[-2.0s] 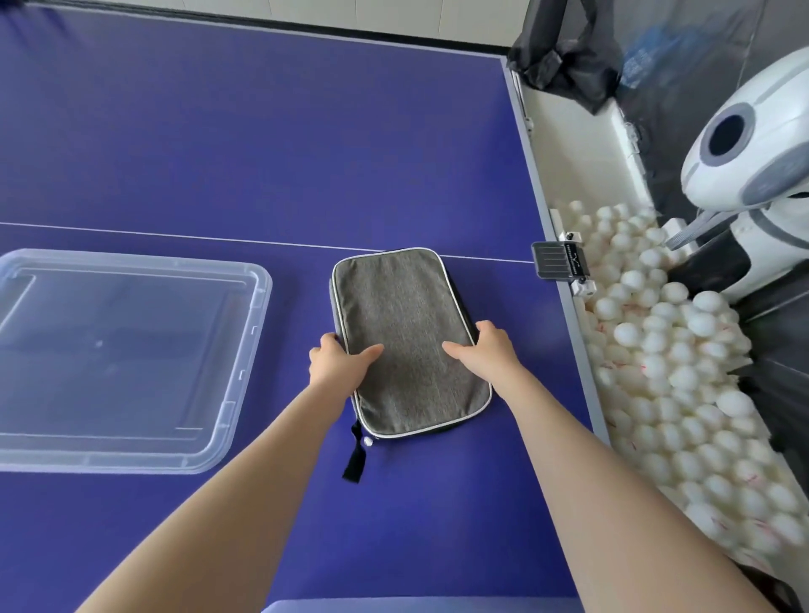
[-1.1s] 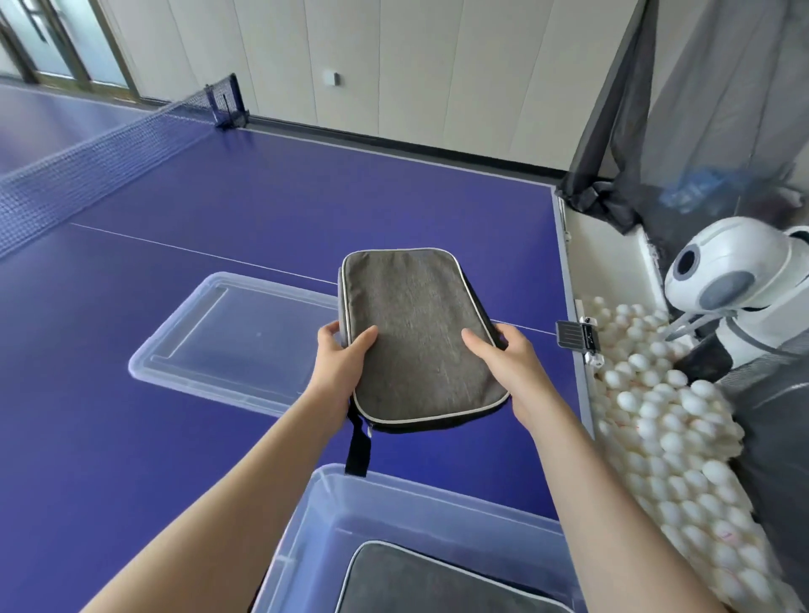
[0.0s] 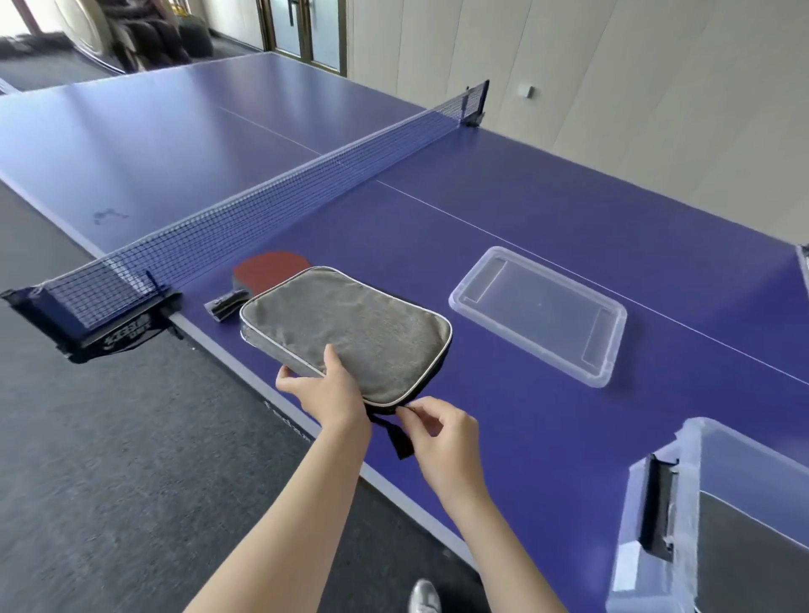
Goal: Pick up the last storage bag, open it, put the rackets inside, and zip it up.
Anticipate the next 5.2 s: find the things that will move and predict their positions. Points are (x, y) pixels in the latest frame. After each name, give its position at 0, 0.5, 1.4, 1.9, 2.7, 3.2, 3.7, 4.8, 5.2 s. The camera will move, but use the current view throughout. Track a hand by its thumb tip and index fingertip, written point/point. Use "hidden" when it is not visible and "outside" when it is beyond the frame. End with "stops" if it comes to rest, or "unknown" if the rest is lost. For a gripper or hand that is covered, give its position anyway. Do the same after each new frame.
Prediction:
grey zippered racket bag: (348, 332) (333, 286) (328, 267) (305, 247) (366, 299) (398, 316) (396, 328) (390, 388) (388, 386)
left hand: (326, 344)/(294, 361) (304, 288)/(276, 294) (306, 241)/(322, 234) (282, 219)/(315, 224) (350, 286)/(356, 274) (418, 331)/(417, 306) (355, 299)/(362, 280) (320, 337)/(320, 325) (275, 282)/(267, 263)
right hand: (399, 410)/(397, 424) (419, 319)/(413, 325) (430, 226)/(426, 230) (371, 194)/(368, 193) (411, 309)/(411, 304) (434, 323)/(419, 308) (473, 348)/(455, 340) (498, 432)/(505, 435) (394, 338)/(402, 334)

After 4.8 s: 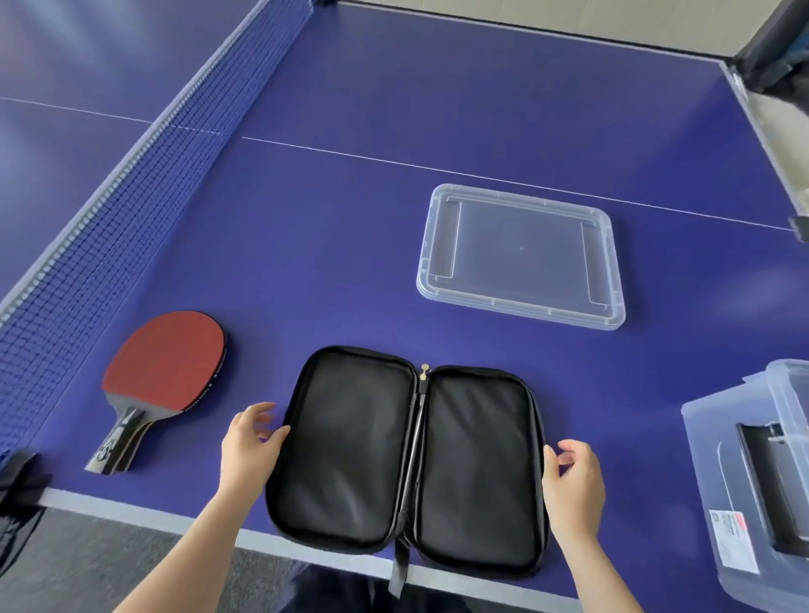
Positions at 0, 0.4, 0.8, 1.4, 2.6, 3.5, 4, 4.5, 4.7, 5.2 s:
grey zippered racket bag: (410, 458) (406, 456) (406, 456) (406, 456) (406, 456) (406, 456) (402, 450) (438, 476) (485, 477) (491, 472)
stacked red table tennis rackets: (162, 374) (162, 374) (147, 371) (134, 361) (516, 466) (535, 470) (561, 513) (561, 513) (561, 513) hidden
left hand: (285, 428)/(276, 408) (178, 383)/(150, 360) (130, 362)/(104, 356) (140, 362)/(130, 353) (454, 438)/(427, 425) (451, 447)/(421, 417) (303, 439)/(270, 435) (375, 506)/(373, 434) (493, 569)/(471, 465) (447, 444)/(405, 427)
right hand: (553, 451)/(561, 449) (387, 395)/(394, 384) (200, 378)/(229, 364) (201, 367)/(225, 358) (523, 447)/(533, 429) (519, 437)/(534, 419) (542, 465)/(558, 455) (486, 453)/(481, 438) (473, 444)/(468, 427) (548, 474)/(557, 462)

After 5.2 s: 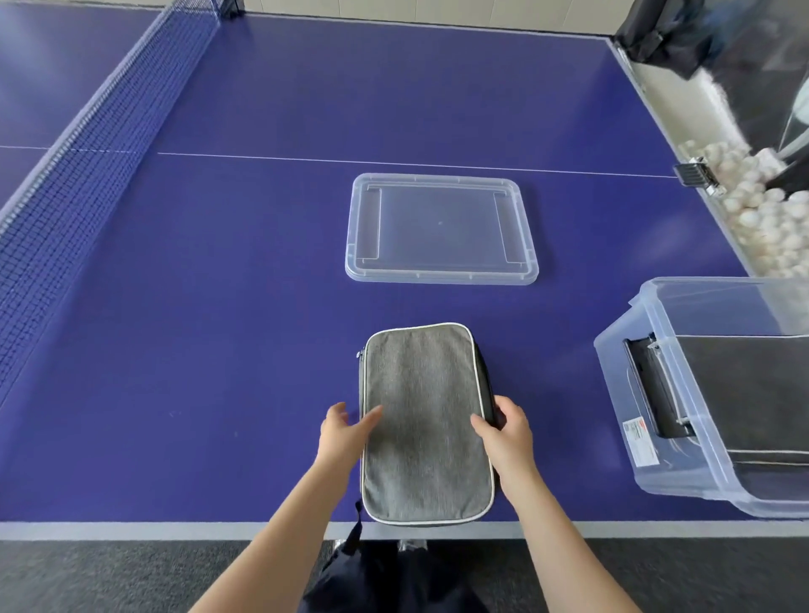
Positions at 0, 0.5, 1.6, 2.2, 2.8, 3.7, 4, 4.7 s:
grey zippered racket bag: (425, 423) (433, 425) (393, 418) (383, 407) (375, 384) (337, 349) (336, 342) (347, 327)
left hand: (380, 405)/(345, 400) (405, 393)/(384, 403) (403, 392)/(375, 348) (385, 400)/(358, 347) (346, 350)/(324, 329) (309, 324)/(288, 336) (312, 319)/(289, 342) (321, 308)/(297, 330)
right hand: (473, 415)/(479, 402) (479, 418)/(480, 398) (357, 295)/(368, 291) (453, 282)/(449, 284) (461, 324)/(464, 331) (445, 401)/(447, 406) (407, 429)/(407, 436) (392, 413)/(394, 434)

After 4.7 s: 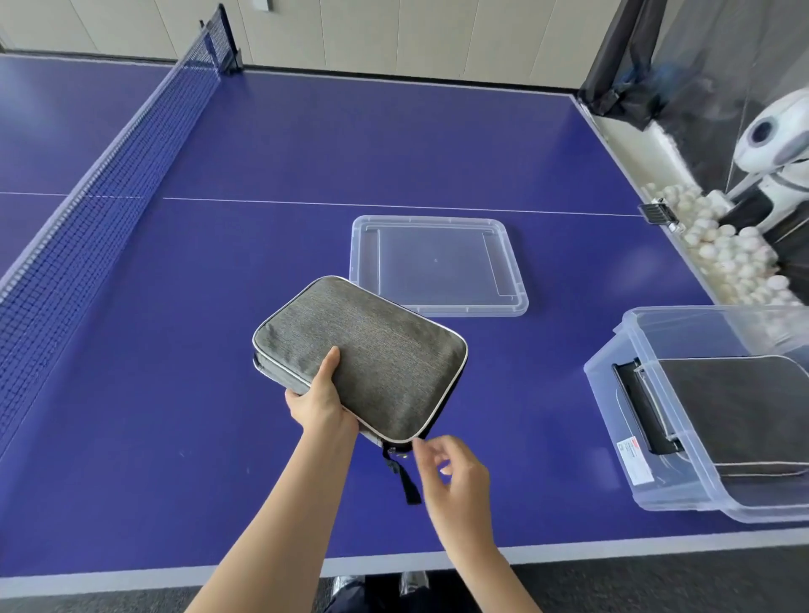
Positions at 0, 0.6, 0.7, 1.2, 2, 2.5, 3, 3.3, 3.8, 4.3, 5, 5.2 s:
grey zippered racket bag: (363, 360) (382, 359) (392, 364) (396, 390) (470, 358) (706, 417) outside outside outside (763, 404) (755, 404) (750, 404)
left hand: (340, 344)/(315, 365) (336, 349)/(332, 351) (296, 346)/(299, 351) (314, 359)/(314, 324) (383, 336)/(370, 296) (635, 401)/(575, 328) (796, 415)/(739, 352) (804, 369)/(742, 322) (769, 362)/(716, 330) (734, 396)/(681, 369) (718, 405)/(670, 380) (713, 401)/(651, 364)
right hand: (415, 440)/(415, 460) (430, 388)/(453, 373) (444, 391)/(465, 371) (472, 391)/(485, 368) (563, 340)/(569, 331) outside outside outside outside outside outside outside

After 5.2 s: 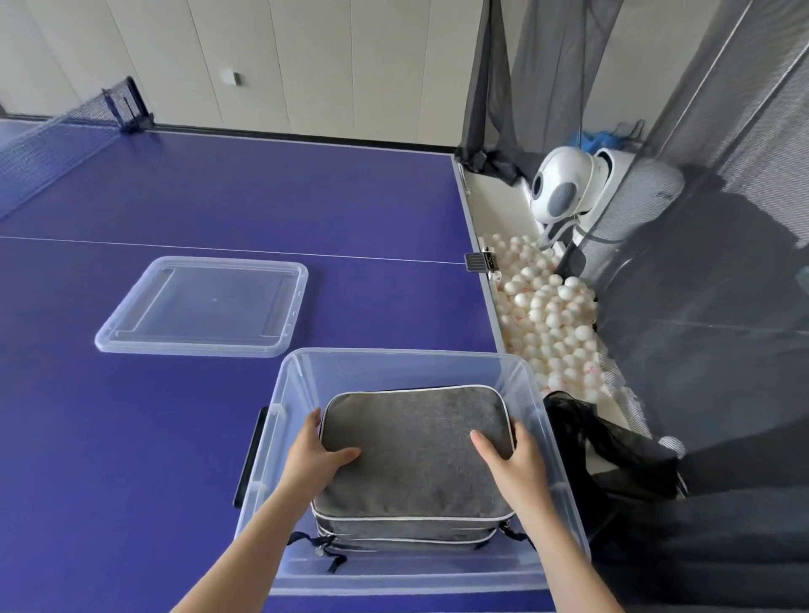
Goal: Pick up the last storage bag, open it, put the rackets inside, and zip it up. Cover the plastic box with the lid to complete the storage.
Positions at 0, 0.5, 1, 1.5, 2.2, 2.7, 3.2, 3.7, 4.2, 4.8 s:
clear plastic box lid: (210, 305) (210, 305) (210, 305) (210, 305) (210, 305) (212, 308) (205, 284) (182, 253) (228, 268) (400, 389)
left hand: (358, 452)/(324, 409) (334, 402)/(315, 364) (195, 386)/(172, 351) (55, 347)/(42, 315) (133, 306)/(106, 287) (150, 312)/(123, 299) (140, 295)/(112, 280) (99, 258)/(69, 243) (126, 270)/(91, 250) (300, 407)/(243, 381)
right hand: (471, 434)/(488, 423) (438, 385)/(463, 354) (324, 349)/(342, 309) (231, 318)/(264, 290) (272, 305)/(304, 294) (276, 315)/(306, 302) (271, 292)/(300, 281) (264, 263)/(300, 256) (330, 278)/(361, 273) (508, 392)/(540, 371)

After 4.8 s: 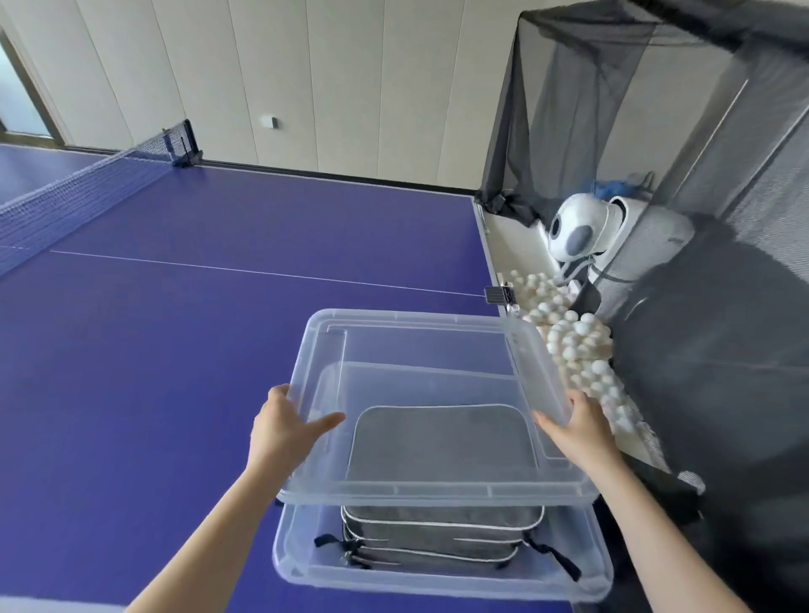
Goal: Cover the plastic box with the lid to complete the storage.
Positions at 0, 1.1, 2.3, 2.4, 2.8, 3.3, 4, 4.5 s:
clear plastic box lid: (432, 402) (445, 472) stops
left hand: (342, 413)/(289, 387) (351, 483)/(300, 449) (345, 480)/(270, 471) (347, 480)/(276, 472) (348, 483)/(298, 479) (347, 484)/(293, 468) (348, 484)/(292, 463) (356, 469)/(319, 414)
right hand: (532, 412)/(562, 394) (549, 495)/(582, 472) (545, 483)/(599, 493) (545, 483)/(595, 494) (545, 487)/(593, 479) (547, 491)/(594, 481) (547, 490)/(591, 477) (539, 464)/(575, 433)

